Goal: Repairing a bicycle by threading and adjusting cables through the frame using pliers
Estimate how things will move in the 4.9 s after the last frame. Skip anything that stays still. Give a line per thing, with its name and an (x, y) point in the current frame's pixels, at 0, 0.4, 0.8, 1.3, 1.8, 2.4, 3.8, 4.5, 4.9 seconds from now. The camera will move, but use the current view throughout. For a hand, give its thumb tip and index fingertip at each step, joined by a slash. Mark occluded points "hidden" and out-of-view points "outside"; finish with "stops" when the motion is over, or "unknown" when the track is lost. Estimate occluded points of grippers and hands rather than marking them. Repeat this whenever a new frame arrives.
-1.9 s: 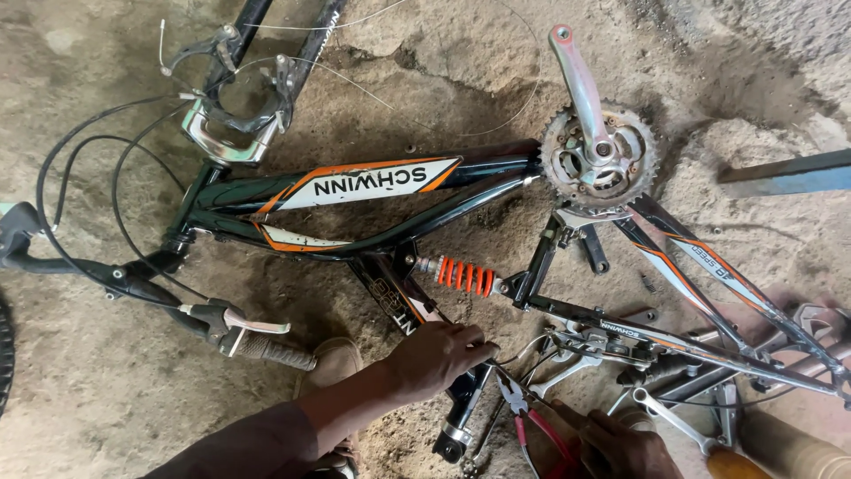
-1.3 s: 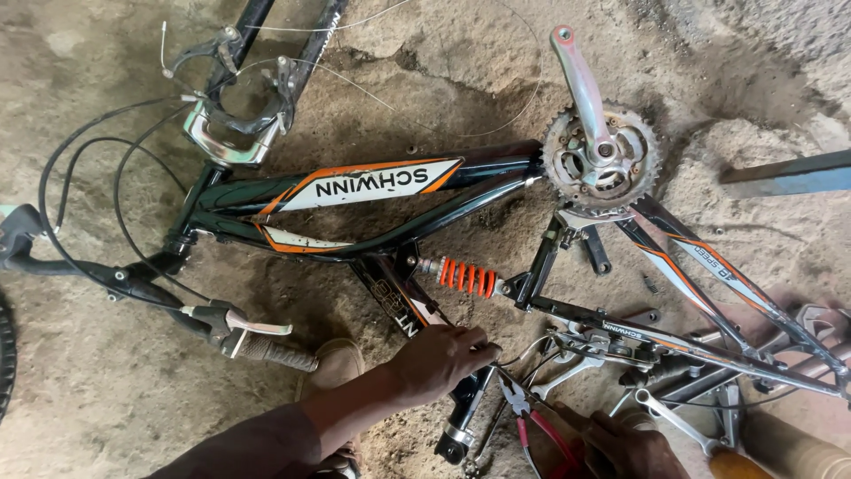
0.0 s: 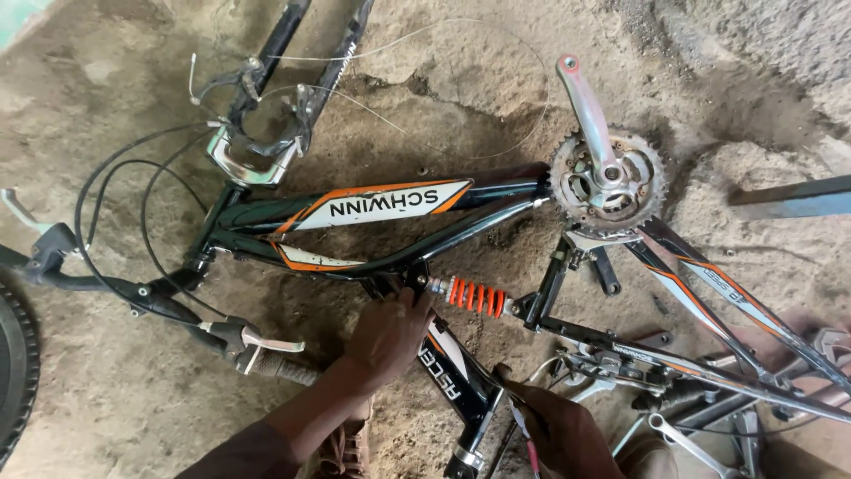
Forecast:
black cable housing: (465, 354) (460, 346) (454, 340) (446, 334) (414, 306) (415, 294) (441, 331) (440, 323) (440, 319)
left hand: (421, 310)/(427, 285) (406, 294)/(409, 280) (396, 288)/(398, 274) (386, 276)/(383, 263) (351, 271)/(359, 256) (335, 276)/(330, 265) (340, 282)/(355, 283) stops
right hand: (527, 416)/(504, 381) (522, 402)/(505, 373) (520, 405)/(512, 387) (499, 413)/(489, 407) (463, 359)/(452, 358) (472, 352)/(473, 357) (511, 385)/(510, 391) (514, 395)/(508, 391) (510, 387)/(509, 391)

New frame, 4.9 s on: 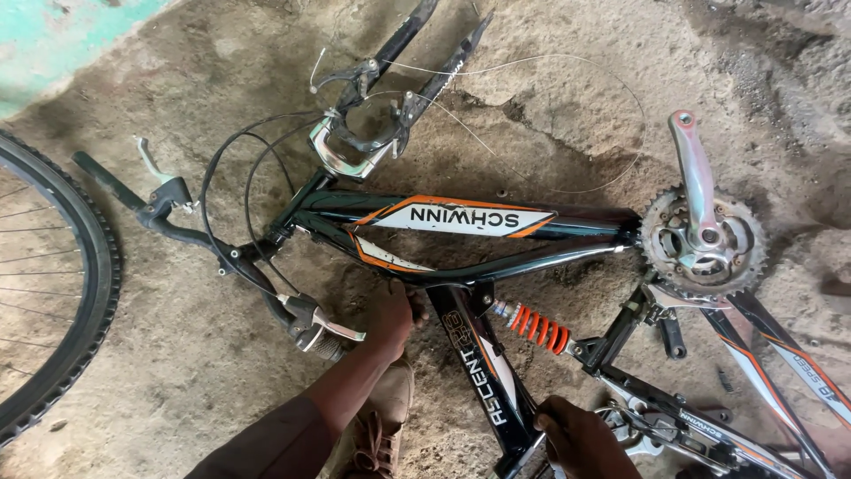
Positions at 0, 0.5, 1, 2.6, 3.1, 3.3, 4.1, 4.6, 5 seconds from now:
black cable housing: (489, 343) (488, 340) (496, 355) (517, 391) (499, 367) (499, 368) (588, 418) (616, 387) (606, 383)
left hand: (401, 284)/(414, 295) (418, 277)/(412, 297) (455, 272)/(429, 283) (469, 335)/(465, 284) (415, 295)/(435, 272) (413, 294)/(434, 269) (546, 418)/(540, 394) (561, 392)/(562, 385) (556, 384)/(556, 378)
right hand: (547, 426)/(544, 430) (547, 424)/(541, 435) (535, 427)/(544, 428) outside/(583, 469) unknown

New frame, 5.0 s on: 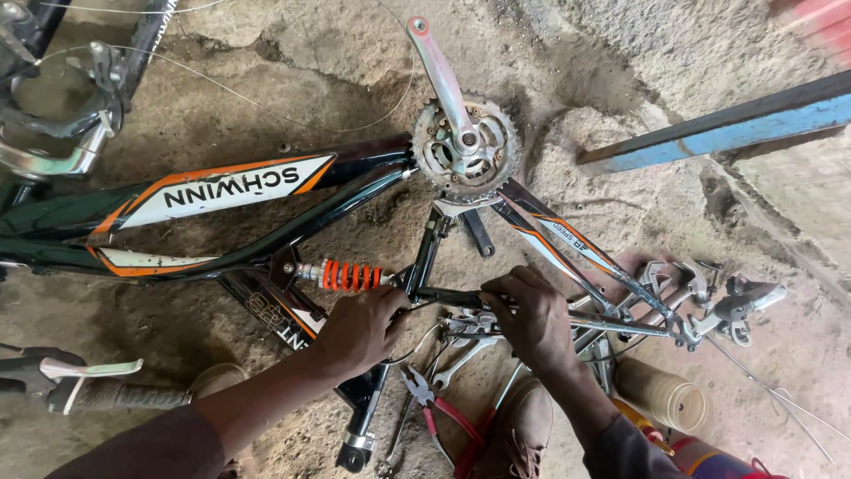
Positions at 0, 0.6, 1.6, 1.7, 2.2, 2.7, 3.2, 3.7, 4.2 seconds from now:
black cable housing: (445, 299) (397, 317) (401, 337) (402, 337) (406, 331) stops
left hand: (402, 315)/(404, 309) (340, 290)/(343, 283) (345, 347)/(340, 312) (343, 354)/(337, 318) (355, 338)/(345, 332) (355, 338)/(342, 333) (350, 339)/(343, 327) (353, 336)/(343, 329) (354, 335)/(346, 298)

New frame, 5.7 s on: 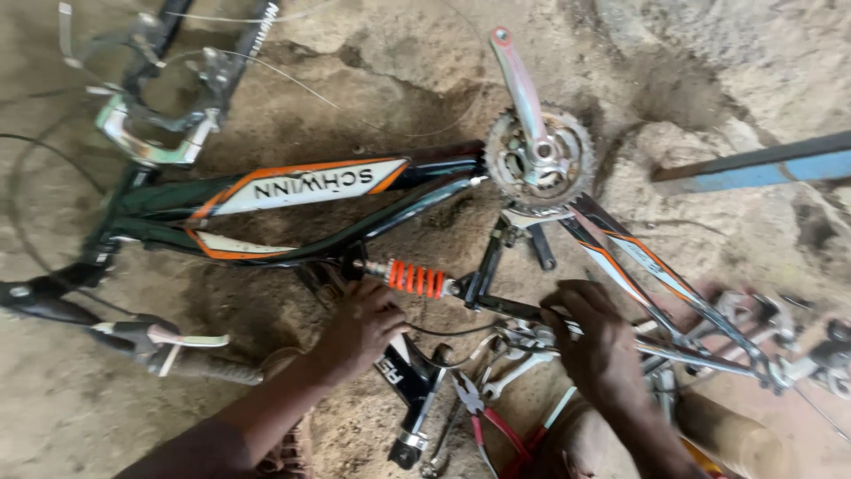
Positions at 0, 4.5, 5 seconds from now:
black cable housing: (459, 333) (430, 346) (429, 347)
left hand: (403, 329)/(405, 327) (324, 253)/(318, 247) (339, 263)/(335, 266)

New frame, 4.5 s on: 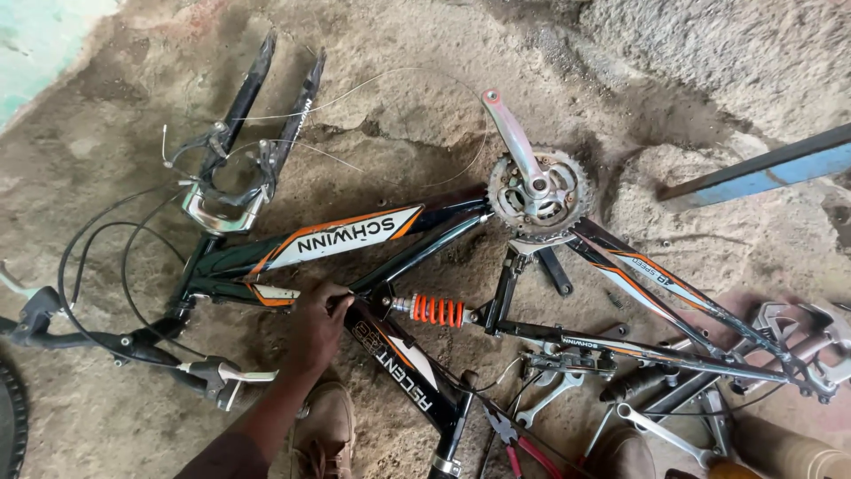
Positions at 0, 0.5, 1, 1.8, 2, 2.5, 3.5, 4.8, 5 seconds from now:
black cable housing: (445, 370) (444, 370) (455, 377) outside outside outside hidden hidden hidden
left hand: (347, 294)/(342, 290) (360, 302)/(357, 304) (368, 312)/(379, 301) (452, 477)/(494, 432) outside/(561, 453) (514, 421)/(527, 398) unknown

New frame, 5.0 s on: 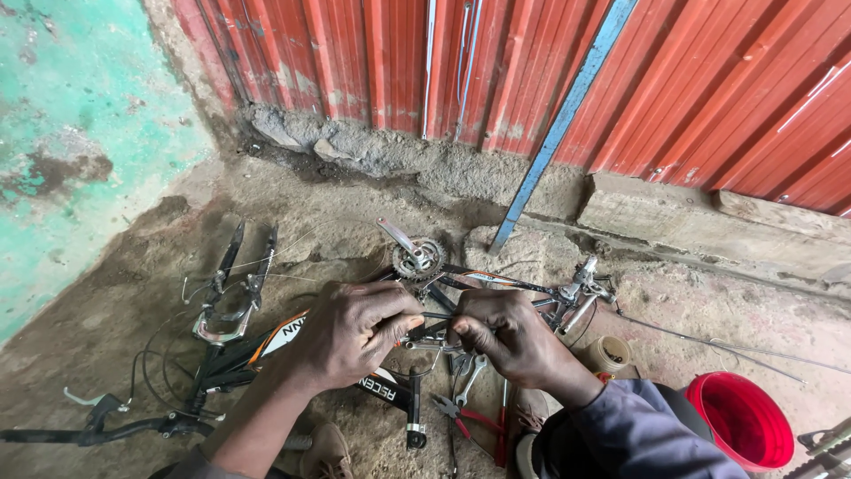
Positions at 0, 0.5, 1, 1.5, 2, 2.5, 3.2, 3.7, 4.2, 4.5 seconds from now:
black cable housing: (433, 315) (439, 321) (418, 274) (431, 276) (443, 249) (414, 254) (383, 215) (362, 207) (317, 265) (313, 263)
red-handled pliers: (460, 415) (460, 415) (460, 415) (460, 415) (460, 415) (458, 423) (458, 330) (439, 224) (413, 235) (410, 235)
left hand: (413, 314)/(412, 328) (415, 337)/(406, 345) (357, 283)/(363, 288) (423, 281)/(427, 288) (430, 261)/(430, 265) (409, 268)/(401, 271) (377, 234)/(379, 229) (362, 227)/(359, 215) (387, 229)/(382, 218) (389, 227)/(383, 219)
right hand: (459, 323)/(469, 353) (461, 346)/(458, 333) (491, 299)/(490, 314) (451, 269)/(434, 323) (445, 253)/(429, 308) (461, 428)/(466, 419) (454, 350)/(459, 342) (440, 243)/(429, 257) (406, 257)/(406, 254) (400, 254)/(407, 264)

